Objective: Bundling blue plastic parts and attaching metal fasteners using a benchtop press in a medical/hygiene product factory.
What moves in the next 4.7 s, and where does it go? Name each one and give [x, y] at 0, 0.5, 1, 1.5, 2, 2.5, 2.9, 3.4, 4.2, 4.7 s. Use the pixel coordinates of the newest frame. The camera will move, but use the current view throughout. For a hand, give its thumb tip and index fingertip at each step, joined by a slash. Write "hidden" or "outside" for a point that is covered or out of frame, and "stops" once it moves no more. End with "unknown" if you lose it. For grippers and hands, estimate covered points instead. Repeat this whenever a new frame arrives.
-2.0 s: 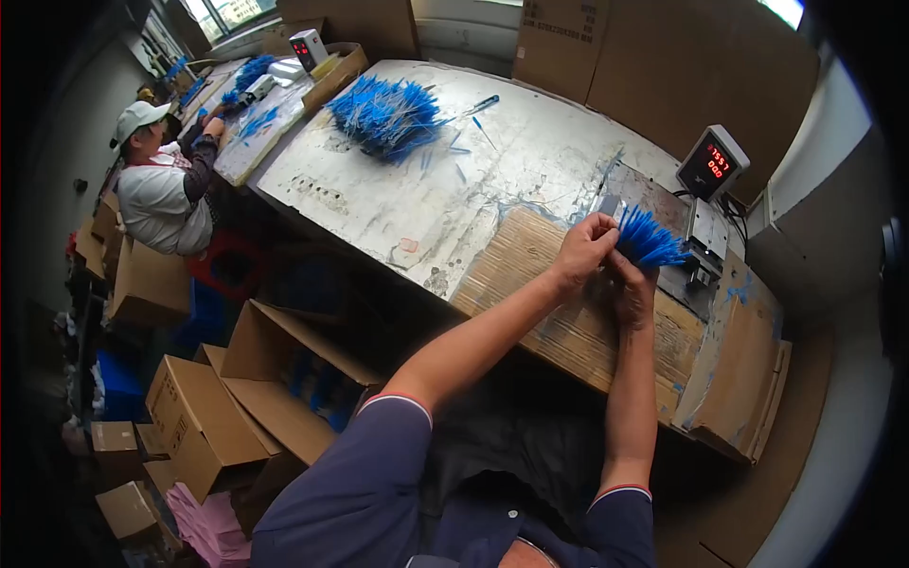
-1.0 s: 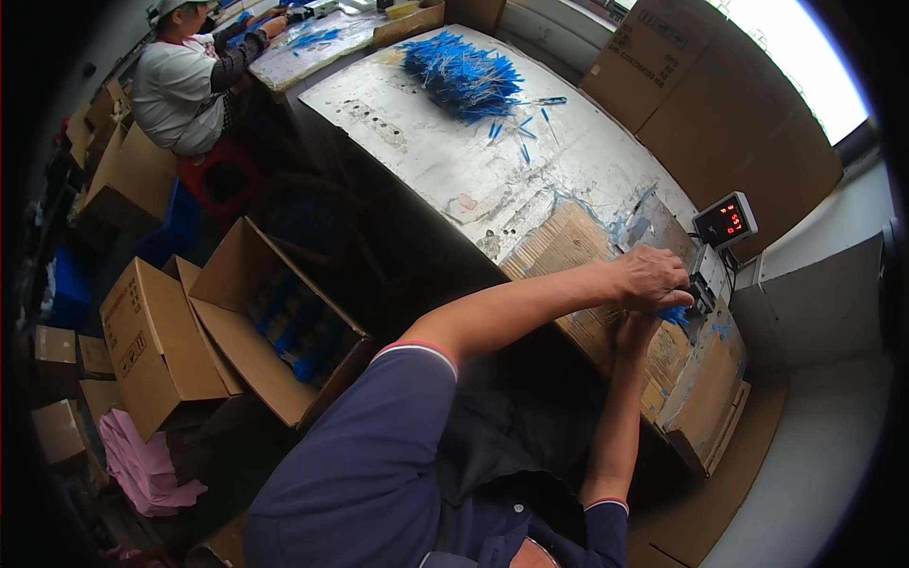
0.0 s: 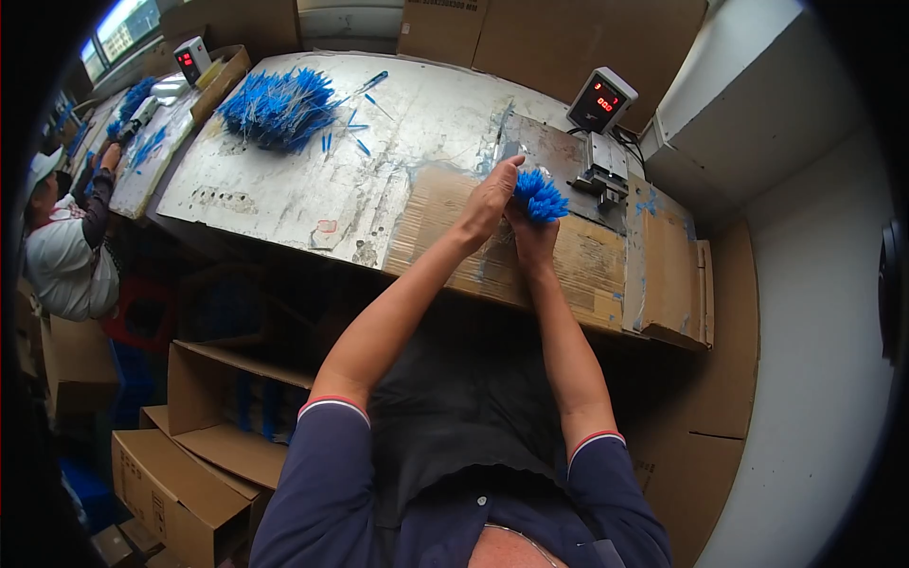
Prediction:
bundle of blue plastic parts with metal stems: [537, 197] [553, 211] [510, 197] [521, 187] [512, 193] [517, 197] [519, 198] [517, 193] [540, 199] [540, 197]
left hand: [511, 160]/[517, 154] [482, 161]/[496, 152] [524, 223]/[532, 179] [538, 210]/[538, 150] [509, 173]/[511, 167] [511, 192]/[517, 182] [510, 186]/[515, 182] [480, 130]/[481, 127] [450, 208]/[451, 210] [434, 198]/[439, 199]
right hand: [512, 198]/[519, 188] [528, 207]/[533, 198] [480, 237]/[486, 230] [483, 219]/[492, 198] [479, 217]/[482, 212] [477, 218]/[482, 216] [477, 221]/[480, 216] [490, 211]/[490, 204] [509, 211]/[509, 198] [509, 209]/[514, 194]

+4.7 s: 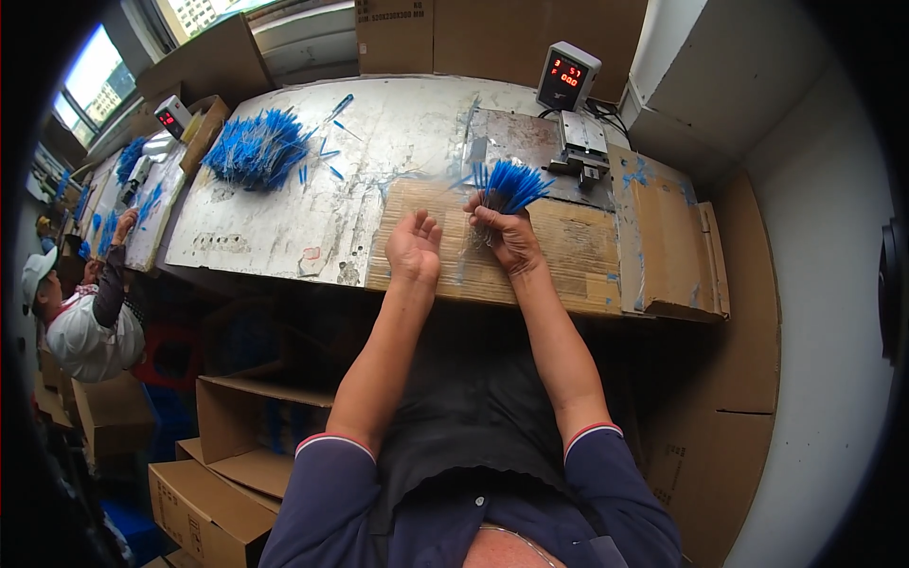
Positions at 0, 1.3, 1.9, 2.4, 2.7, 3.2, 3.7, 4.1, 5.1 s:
bundle of blue plastic parts with metal stems: [507, 192] [492, 190] stops
left hand: [409, 212]/[414, 211] [480, 199]/[451, 163] [487, 202]/[482, 195] [483, 202]/[477, 196] [482, 205]/[474, 194] [481, 203]/[472, 194] [478, 203]/[477, 191] [454, 198]/[452, 192] [466, 196]/[465, 193]
right hand: [477, 209]/[481, 193] [482, 219]/[469, 194] [479, 230]/[477, 231] [477, 231]/[468, 230] [469, 227]/[461, 220] [495, 229]/[479, 222] [490, 209]/[474, 198] [487, 205]/[473, 197] [480, 209]/[473, 195]

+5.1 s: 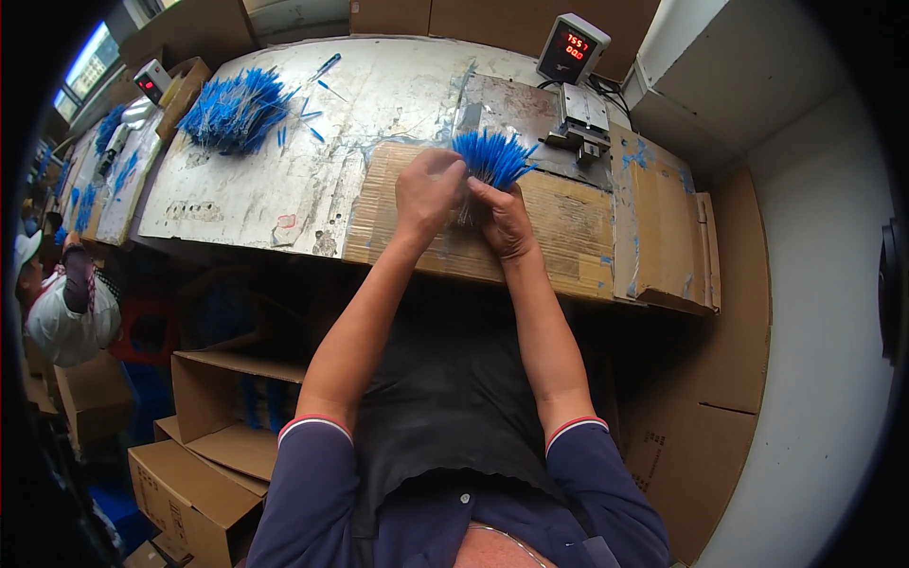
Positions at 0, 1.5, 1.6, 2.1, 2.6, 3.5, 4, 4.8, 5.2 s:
bundle of blue plastic parts with metal stems: [490, 163] [497, 162] [500, 163] [497, 159] [503, 163] [525, 168] [524, 168] [532, 170] [533, 170]
left hand: [459, 163]/[457, 160] [460, 165]/[457, 163] [474, 171]/[470, 168] [485, 177]/[476, 176] [481, 168]/[473, 167] [464, 193]/[457, 192] [466, 194]/[461, 196] [470, 193]/[468, 187] [472, 194]/[470, 188]
right hand: [473, 178]/[466, 163] [471, 181]/[468, 170] [474, 176]/[473, 163] [470, 177]/[467, 164] [472, 179]/[473, 163] [494, 172]/[496, 158] [492, 172]/[497, 160] [503, 178]/[507, 159] [501, 182]/[506, 160]

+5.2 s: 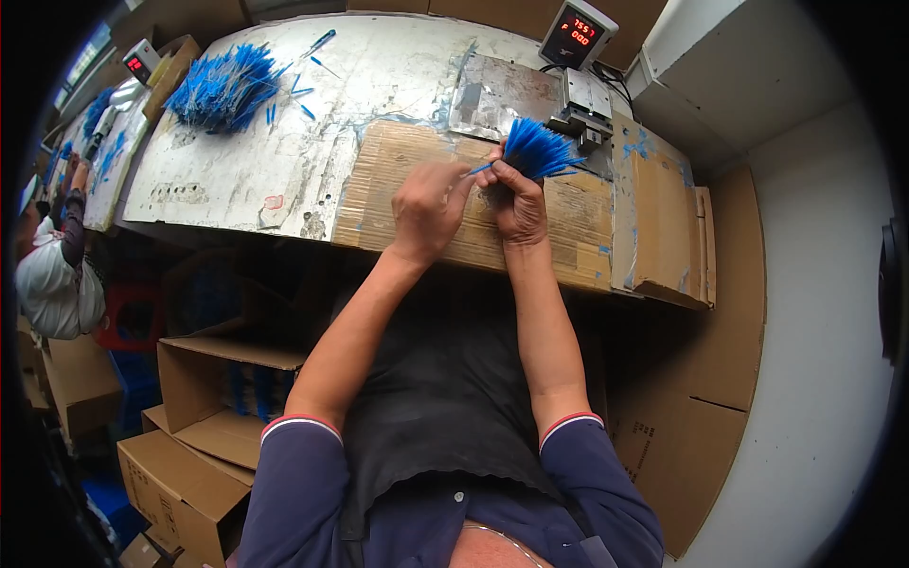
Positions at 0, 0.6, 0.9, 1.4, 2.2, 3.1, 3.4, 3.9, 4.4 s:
bundle of blue plastic parts with metal stems: [533, 153] [534, 152] [536, 156] [533, 157] [529, 149] [536, 147] [542, 143] [553, 137] [501, 146]
left hand: [467, 176]/[466, 170] [461, 180]/[458, 182] [458, 157]/[461, 164] [444, 143]/[452, 146] [475, 147]/[478, 142] [558, 159]/[553, 136] [563, 175]/[555, 151] [476, 124]/[472, 123] [464, 159]/[464, 158]
right hand: [499, 165]/[505, 142] [501, 155]/[503, 142] [508, 155]/[503, 147] [496, 157]/[502, 151] [493, 154]/[500, 143] [484, 164]/[492, 137] [497, 158]/[495, 141] [520, 146]/[518, 134] [489, 166]/[488, 149]

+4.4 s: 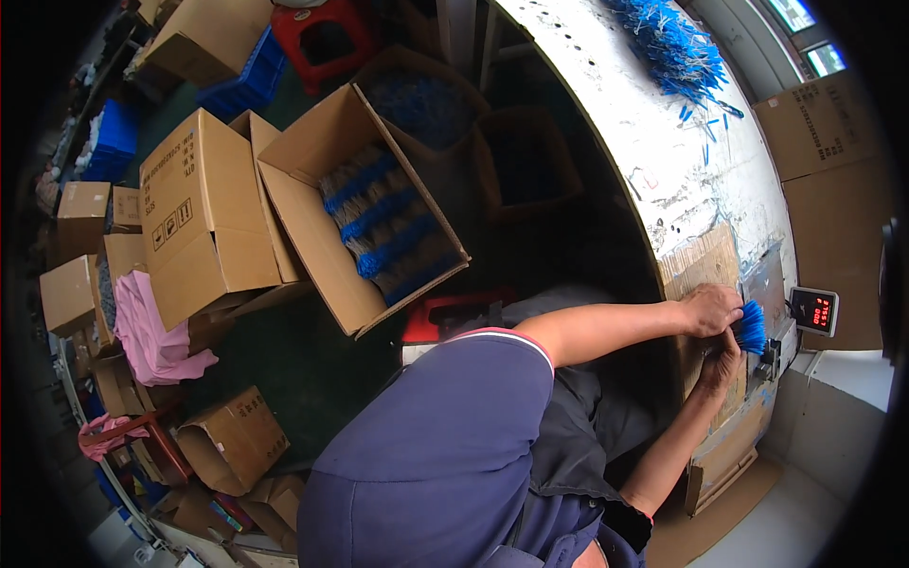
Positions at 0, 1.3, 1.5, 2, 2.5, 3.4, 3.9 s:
bundle of blue plastic parts with metal stems: [747, 328] [753, 370] [752, 362] [749, 365] [753, 391] stops
left hand: [737, 315]/[733, 310] [715, 254]/[710, 251] [715, 250]/[709, 244] [707, 252]/[704, 247] [724, 276]/[721, 272] [768, 318]/[768, 314] [756, 341]/[758, 337]
right hand: [726, 322]/[732, 310] [744, 345]/[747, 349] [744, 343]/[746, 344] [738, 347]/[738, 347] [743, 372]/[741, 376] [749, 369]/[745, 373] [754, 379]/[752, 379]

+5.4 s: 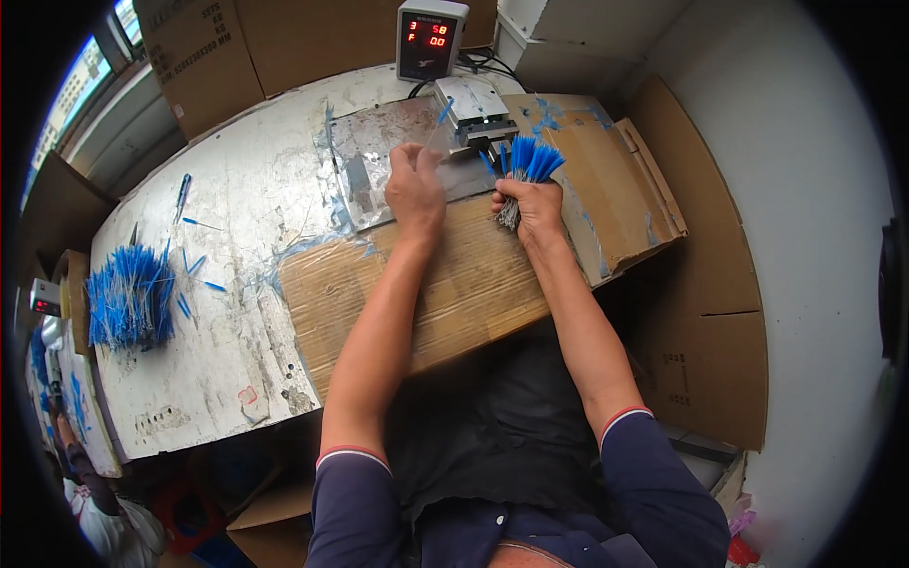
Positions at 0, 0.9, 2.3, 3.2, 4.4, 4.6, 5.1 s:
single blue plastic part with metal stem: [443, 112] [452, 119] [462, 123] [490, 141] [496, 165] [498, 163] [452, 123]
left hand: [429, 150]/[427, 152] [431, 156]/[424, 153] [437, 153]/[434, 153] [461, 160]/[457, 158] [463, 176]/[468, 172] [469, 179]/[473, 174] [451, 158]/[450, 160]
right hand: [499, 181]/[503, 178] [499, 169]/[507, 170] [500, 178]/[502, 182] [499, 164]/[500, 169] [514, 164]/[512, 164] [511, 165]/[507, 165] [501, 180]/[504, 177]

